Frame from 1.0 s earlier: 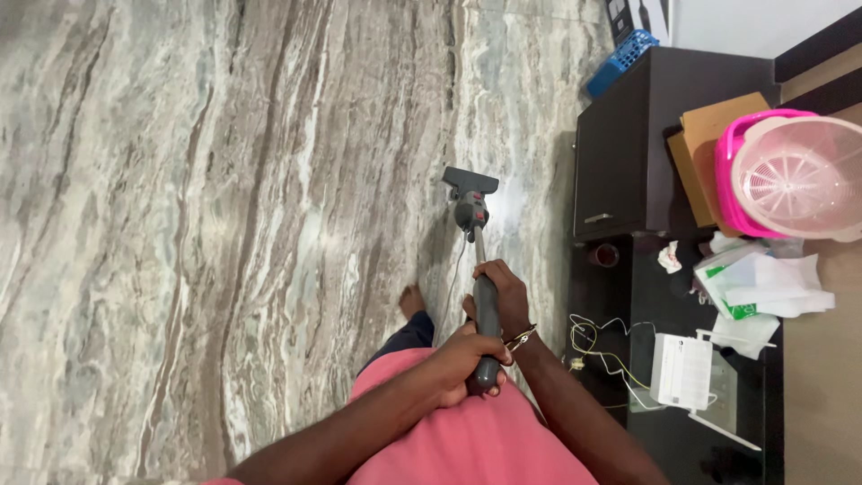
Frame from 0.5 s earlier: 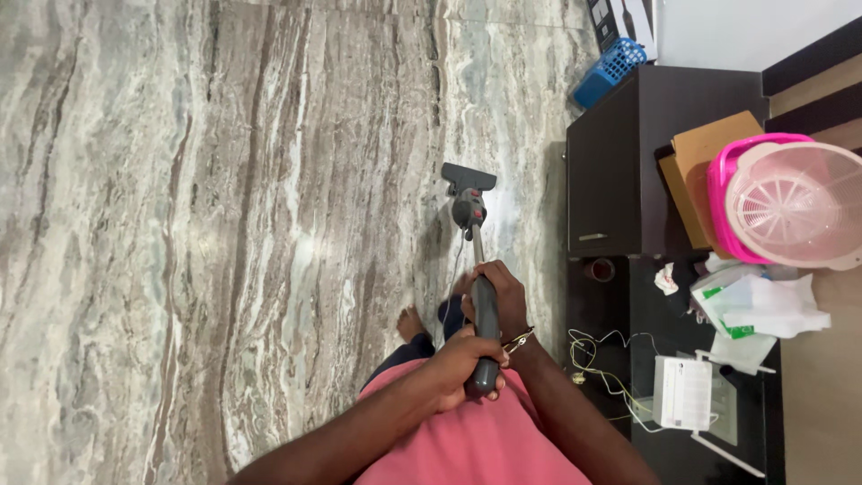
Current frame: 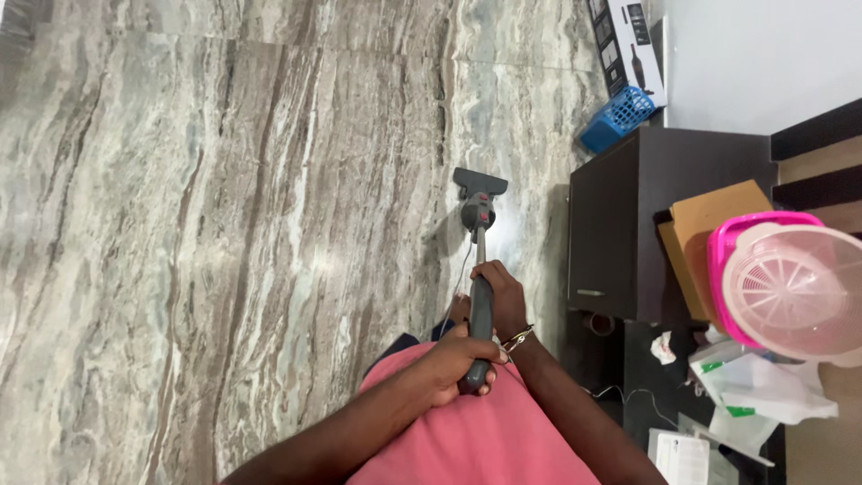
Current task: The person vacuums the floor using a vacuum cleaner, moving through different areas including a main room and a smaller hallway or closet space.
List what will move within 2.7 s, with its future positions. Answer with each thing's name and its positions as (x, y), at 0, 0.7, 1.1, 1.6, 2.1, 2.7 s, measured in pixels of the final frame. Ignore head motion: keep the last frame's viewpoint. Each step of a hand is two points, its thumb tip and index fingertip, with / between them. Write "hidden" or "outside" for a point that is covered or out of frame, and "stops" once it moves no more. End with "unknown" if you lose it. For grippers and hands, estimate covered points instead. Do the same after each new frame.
gray stick vacuum cleaner: (481, 257) (502, 150) (513, 103) (555, 40) outside outside
left hand: (500, 352)/(492, 342) (528, 235)/(522, 228) (534, 186)/(530, 184) (584, 104)/(583, 109) (610, 34)/(606, 41) outside
right hand: (468, 291)/(474, 274) (490, 197)/(497, 173) (500, 150)/(508, 125) (546, 84)/(549, 64) (568, 19)/outside outside

